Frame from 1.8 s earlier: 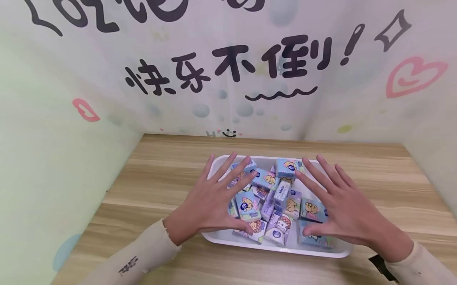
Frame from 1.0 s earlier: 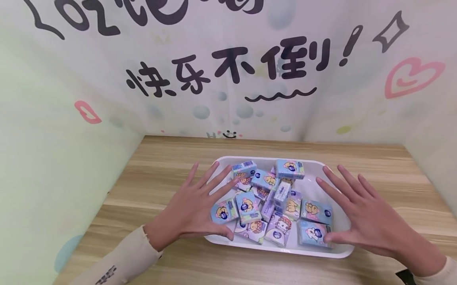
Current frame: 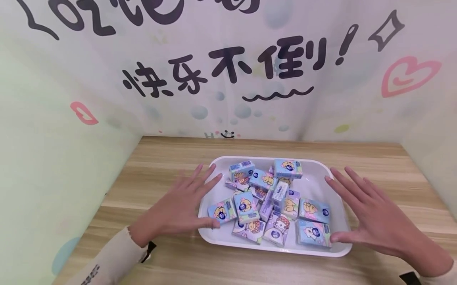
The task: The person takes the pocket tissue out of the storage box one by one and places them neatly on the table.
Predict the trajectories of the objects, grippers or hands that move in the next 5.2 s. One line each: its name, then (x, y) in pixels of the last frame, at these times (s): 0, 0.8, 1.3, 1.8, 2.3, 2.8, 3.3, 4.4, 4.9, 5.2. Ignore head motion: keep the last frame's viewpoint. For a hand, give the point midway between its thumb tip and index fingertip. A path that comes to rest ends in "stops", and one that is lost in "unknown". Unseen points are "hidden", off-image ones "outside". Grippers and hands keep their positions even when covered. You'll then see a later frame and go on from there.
blue pocket tissue pack with yellow cartoon: (280, 192) (280, 192) (281, 192) (281, 196) (297, 183) (324, 166) (337, 157) (335, 164) stops
left hand: (220, 197) (211, 186) stops
right hand: (327, 209) (291, 191) (283, 195) (283, 197) (299, 182) (326, 165) (340, 157) (339, 164) stops

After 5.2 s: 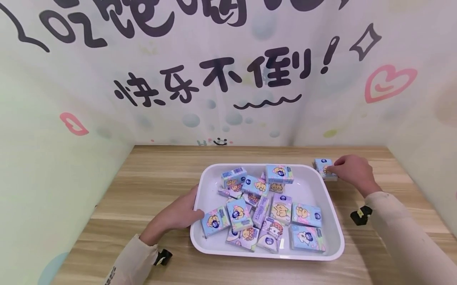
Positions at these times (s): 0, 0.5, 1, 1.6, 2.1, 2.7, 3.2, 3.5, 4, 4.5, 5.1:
blue pocket tissue pack with yellow cartoon: (279, 173) (279, 173) (279, 173) (279, 173) (280, 175) (284, 174) (298, 166) (312, 162) (330, 160) (344, 165) (344, 167)
right hand: (332, 169) (322, 161) (298, 165) (282, 171) (281, 173) (285, 171) (299, 163) (314, 158) (334, 158) (349, 162) (350, 166)

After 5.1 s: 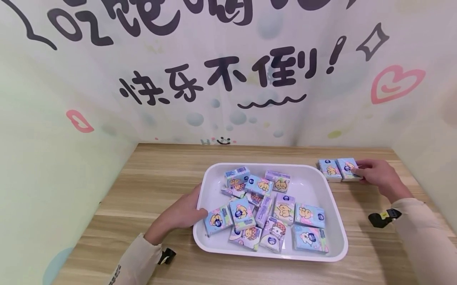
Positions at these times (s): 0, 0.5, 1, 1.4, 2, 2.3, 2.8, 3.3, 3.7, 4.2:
blue pocket tissue pack with yellow cartoon: (310, 216) (310, 216) (310, 216) (310, 216) (310, 216) (310, 216) (309, 215) (309, 217) (310, 217) (316, 205)
right hand: (354, 167) (353, 168) (354, 168) (349, 167) (312, 181) (300, 203) (297, 212) (298, 214) (299, 214) (301, 200)

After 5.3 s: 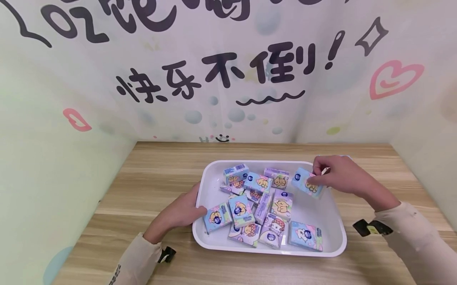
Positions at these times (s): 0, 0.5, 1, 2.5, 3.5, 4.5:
blue pocket tissue pack with yellow cartoon: (308, 183) (316, 172) (328, 166) (357, 162) (366, 162) (364, 165)
right hand: (310, 180) (318, 168) (331, 161) (364, 158) (374, 158) (371, 162)

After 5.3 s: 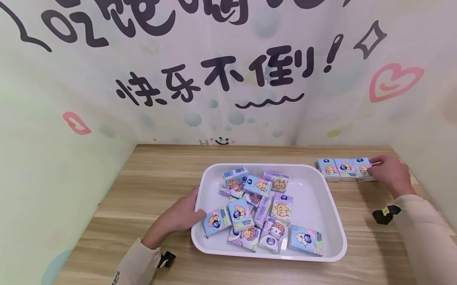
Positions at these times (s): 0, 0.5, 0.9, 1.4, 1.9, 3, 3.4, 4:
right hand: (370, 167) (371, 169) (373, 167) (370, 164) (341, 171) (297, 230) stops

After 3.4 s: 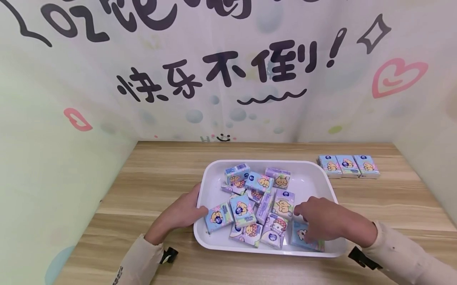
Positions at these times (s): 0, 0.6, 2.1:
blue pocket tissue pack with white cartoon: (308, 236) (307, 235) (332, 190)
right hand: (298, 229) (302, 228) (333, 184)

